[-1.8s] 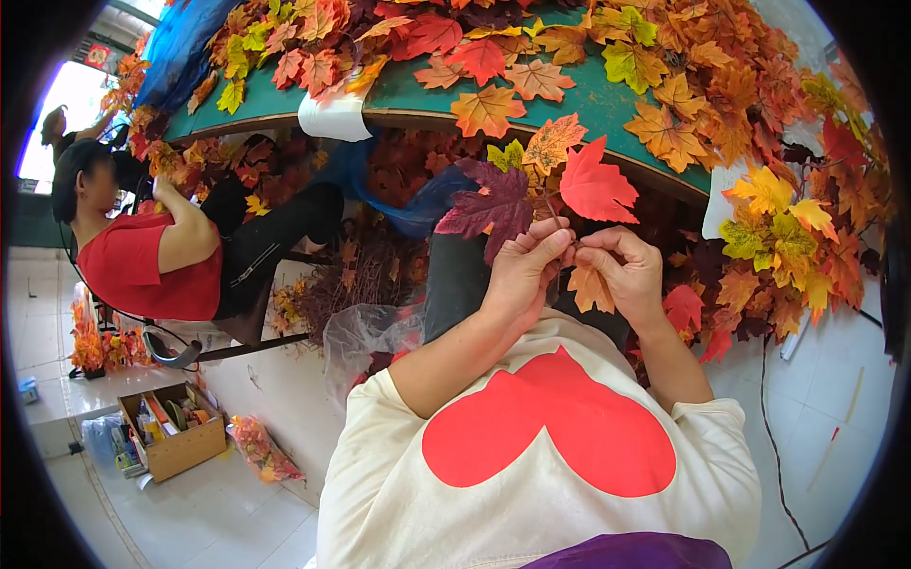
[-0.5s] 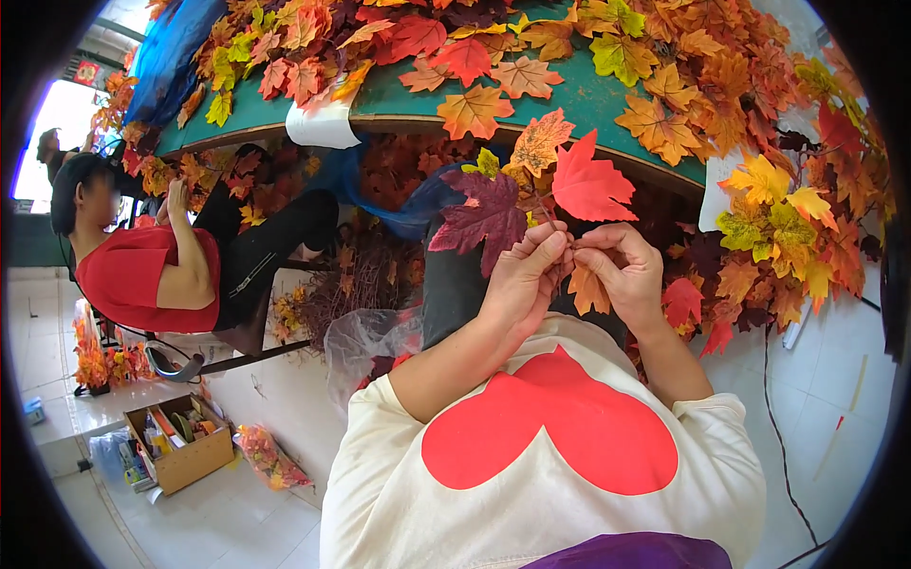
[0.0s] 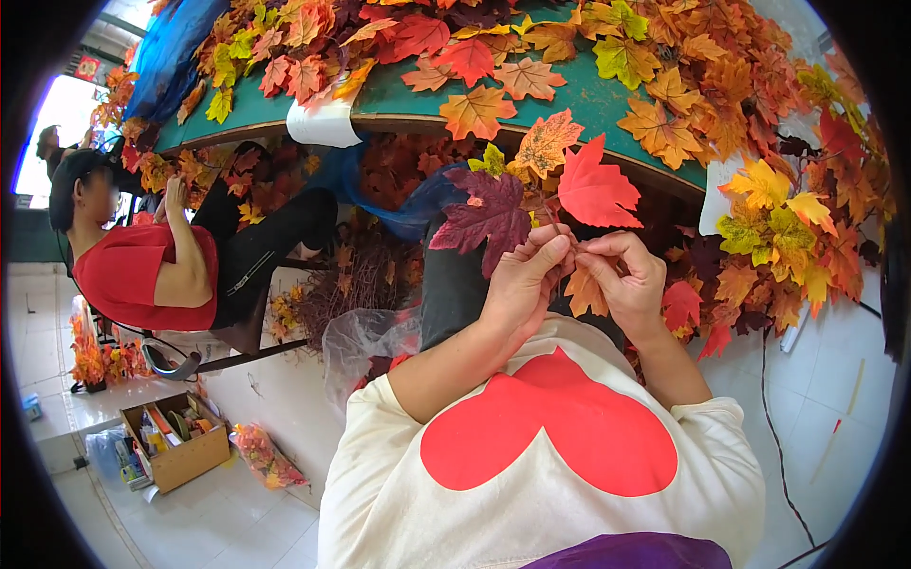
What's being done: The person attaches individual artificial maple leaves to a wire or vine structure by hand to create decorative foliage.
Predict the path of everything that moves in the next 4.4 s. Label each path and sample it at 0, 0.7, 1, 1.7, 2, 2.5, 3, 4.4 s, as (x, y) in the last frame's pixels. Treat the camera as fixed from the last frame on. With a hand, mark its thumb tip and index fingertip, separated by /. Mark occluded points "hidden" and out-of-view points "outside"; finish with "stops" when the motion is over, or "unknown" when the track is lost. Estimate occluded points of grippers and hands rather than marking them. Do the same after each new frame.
wire vine with maple leaves: (537, 192) (539, 195) (540, 196) (551, 198) (556, 199) (564, 202) (569, 193) (591, 189)
small orange maple leaf: (585, 292) (588, 296) (590, 296) (587, 309) (590, 309) (593, 306) (605, 282) (622, 237)
left hand: (561, 241)/(566, 229) (561, 244)/(567, 234) (562, 244)/(568, 234) (570, 250)/(572, 239) (572, 250)/(575, 239) (577, 254)/(582, 243) (576, 239)/(586, 234) (578, 274)/(581, 247)
right hand: (585, 255)/(593, 248) (587, 260)/(595, 253) (589, 260)/(596, 253) (591, 266)/(597, 262) (591, 266)/(595, 263) (588, 269)/(595, 257) (591, 247)/(599, 240) (621, 203)/(629, 198)

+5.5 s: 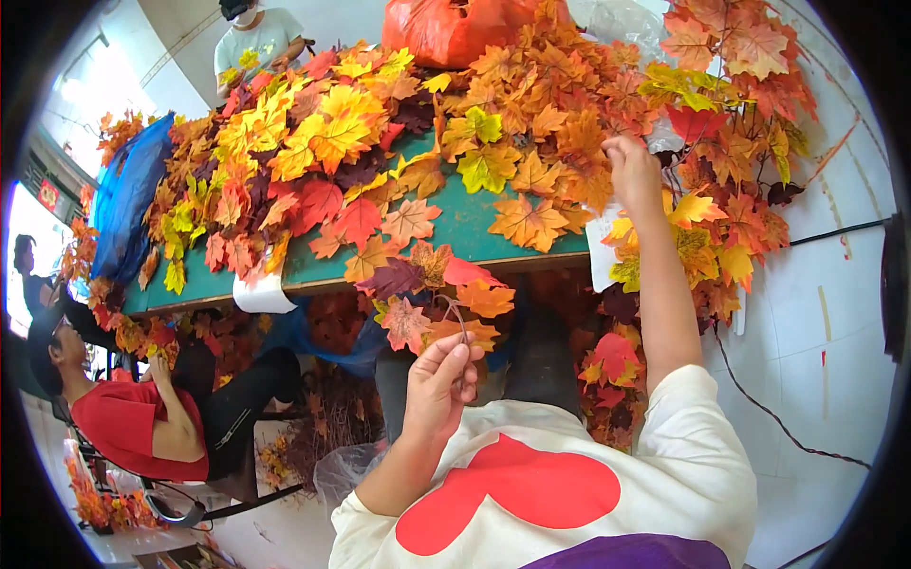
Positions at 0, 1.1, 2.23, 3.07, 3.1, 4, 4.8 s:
wire vine with maple leaves: (434, 296) (458, 303) (446, 316) (447, 311) (447, 311) (468, 300) (426, 325)
small orange maple leaf: (485, 299) (508, 297) (504, 310) (498, 315) (498, 315) (506, 316) hidden
speckled red-orange maple leaf: hidden (617, 118) (547, 388) (543, 388) (543, 389) (532, 386) (401, 385)
left hand: (460, 347)/(467, 336) (460, 338)/(485, 325) (513, 342)/(516, 345) (512, 344)/(512, 347) (512, 344)/(512, 347) (511, 361)/(509, 337) (441, 378)/(447, 365)
right hand: (609, 151)/(606, 146) (622, 84)/(630, 86) (534, 353)/(535, 345) (534, 350)/(534, 344) (533, 351)/(534, 344) (523, 347)/(528, 338) (407, 360)/(412, 351)

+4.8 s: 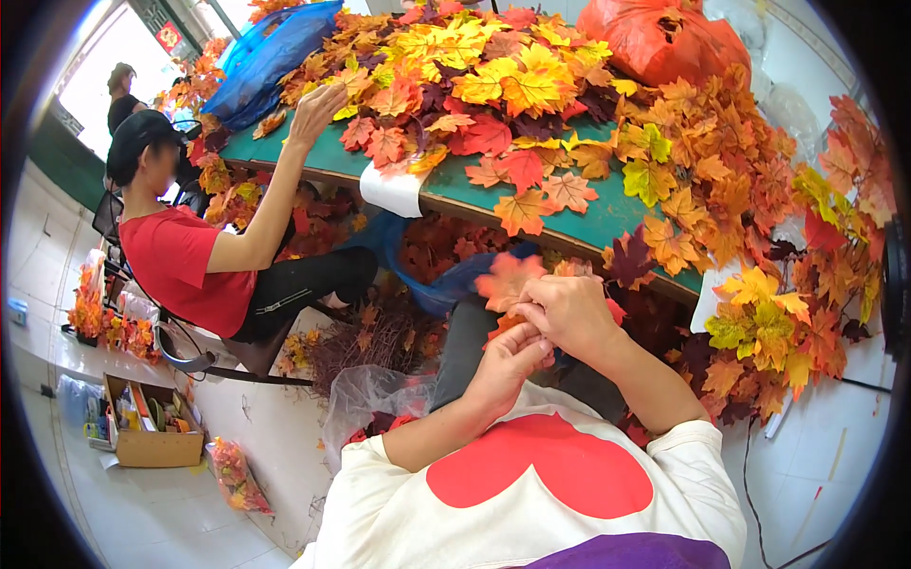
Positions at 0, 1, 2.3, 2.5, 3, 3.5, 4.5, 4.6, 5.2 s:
wire vine with maple leaves: (555, 284) (544, 266) (573, 276) (573, 274) (577, 285) stops
speckled red-orange maple leaf: (505, 327) (511, 265) (612, 317) (612, 295) (543, 300) (541, 293) (543, 312) (543, 312) (544, 325)
yellow maple leaf sprig: (530, 78) (526, 73) hidden hidden (588, 357) (594, 365) (621, 371) stops
left hand: (546, 337)/(553, 329) (527, 290)/(540, 271) (584, 319)/(591, 293) (586, 313)/(591, 291) (570, 297)/(589, 280) (562, 286)/(590, 293) (600, 323)/(599, 300) stops
right hand: (524, 306)/(532, 301) (577, 34)/(583, 36) (604, 282)/(609, 268) (617, 286)/(625, 269) (577, 342)/(575, 330) (582, 350)/(583, 341) (615, 343)/(622, 342) stops

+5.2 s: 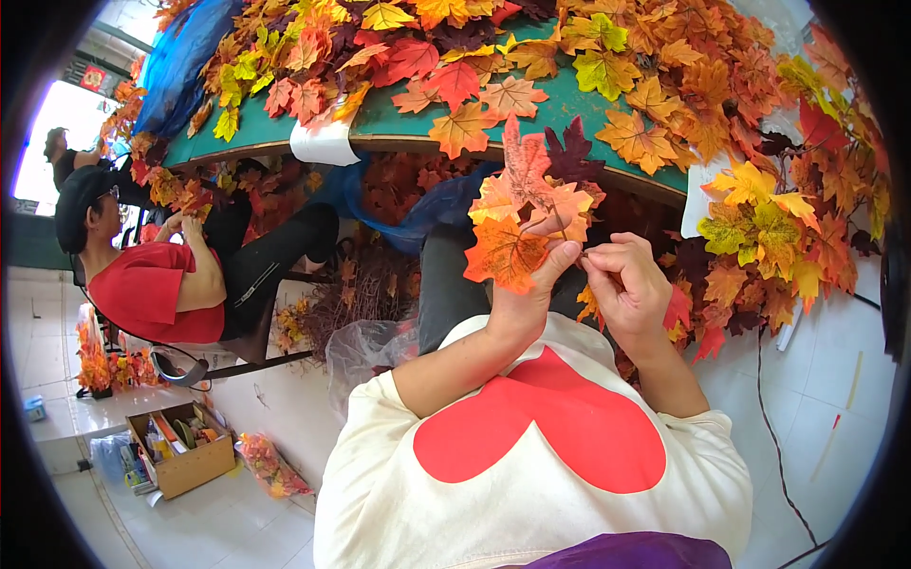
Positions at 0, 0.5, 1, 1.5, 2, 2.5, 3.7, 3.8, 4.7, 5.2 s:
wire vine with maple leaves: (538, 206) (540, 207) (540, 206) (537, 205) (541, 216) (558, 204) (567, 215) (564, 213) (524, 197) (547, 160)
speckled red-orange maple leaf: (505, 253) (510, 254) (510, 254) (506, 247) (514, 269) (518, 236) (558, 221) (552, 225) (498, 191) (536, 147)
yellow maple leaf sprig: (589, 306) (594, 303) (591, 304) (591, 299) (588, 313) (594, 310) (623, 270) (623, 263) (560, 168) (592, 119)
left hand: (571, 247)/(560, 219) (575, 250)/(565, 227) (571, 245)/(563, 225) (569, 239)/(566, 232) (574, 252)/(571, 248) (570, 235)/(578, 236) (563, 241)/(581, 236) (564, 247)/(581, 239) (526, 212)/(544, 205) (580, 153)/(597, 155)
right hand: (589, 260)/(600, 261) (590, 262)/(596, 260) (586, 262)/(594, 260) (586, 257)/(594, 252) (589, 268)/(594, 266) (580, 256)/(583, 245) (599, 214)/(597, 206) (597, 211)/(594, 201) (612, 163)/(614, 143) (659, 123)/(662, 121)

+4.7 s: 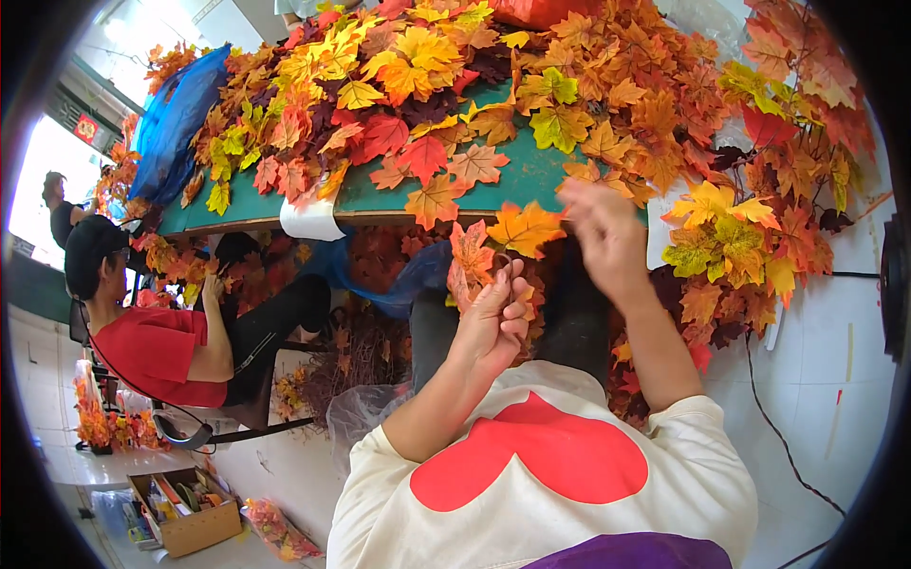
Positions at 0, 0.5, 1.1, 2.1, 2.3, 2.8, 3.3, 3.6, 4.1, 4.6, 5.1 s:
wire vine with maple leaves: (495, 259) (512, 222) (545, 201) (500, 265) (501, 264) (509, 275) (520, 282) (513, 267) (518, 265) (525, 261) (538, 251)
speckled red-orange maple leaf: (471, 256) (501, 212) (528, 187) (497, 257) (497, 258) (525, 281) (531, 288) (513, 254) (522, 249) (524, 250) (525, 232)
yellow maple leaf sprig: (525, 228) (549, 178) (572, 165) (575, 250) (576, 251) (597, 264) (605, 289) (587, 268) (596, 278) (583, 231) (575, 207)
golden-orange maple leaf sprig: (595, 182) (599, 187) (630, 127) (570, 314) (571, 314) (580, 323) (583, 333) (583, 320) (578, 318) (586, 310) (600, 273)
left hand: (498, 272)/(514, 263) (542, 211)/(557, 211) (562, 188)/(575, 189) (544, 266)/(553, 259) (547, 267)/(552, 259) (557, 277)/(557, 269) (562, 292)/(567, 278) (556, 272)/(561, 268) (563, 274)/(570, 274) (550, 281)/(566, 268) (552, 295)/(561, 278)
right hand: (570, 217)/(570, 197) (616, 166)/(618, 164) (666, 147)/(671, 155) (563, 283)/(568, 269) (563, 285)/(570, 271) (574, 285)/(576, 268) (585, 285)/(577, 264) (571, 276)/(565, 256) (577, 278)/(578, 262) (574, 263)/(572, 249) (578, 239)/(570, 236)

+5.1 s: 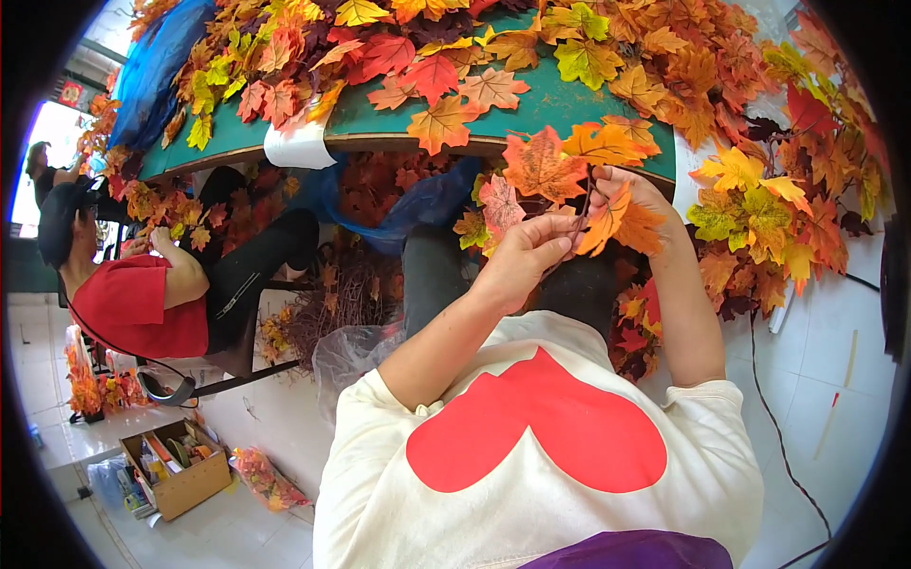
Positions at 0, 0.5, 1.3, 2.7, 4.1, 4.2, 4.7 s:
wire vine with maple leaves: (558, 188) (536, 179) (525, 199) (522, 195) (497, 175) (499, 167) (521, 167)
speckled red-orange maple leaf: (545, 165) (509, 143) hidden hidden hidden hidden hidden
yellow maple leaf sprig: (604, 145) (563, 128) (545, 164) (548, 168) (529, 149) (522, 131) (548, 130)
golden-orange maple leaf sprig: (622, 220) (591, 191) (514, 198) (504, 187) (484, 181) (482, 178) (499, 183)
dark purple maple leaf: hidden hidden hidden hidden outside (603, 14) (589, 277)
left hand: (570, 238)/(581, 221) (545, 252)/(554, 238) (525, 239)/(536, 227) (507, 231)/(520, 218) (503, 220)/(517, 202) (503, 208)/(517, 190) (557, 228)/(560, 211)
right hand: (603, 180)/(594, 175) (592, 186)/(574, 174) (538, 209)/(532, 198) (610, 155)/(620, 130) outside (657, 16)/(657, 20) (580, 246)/(588, 220)

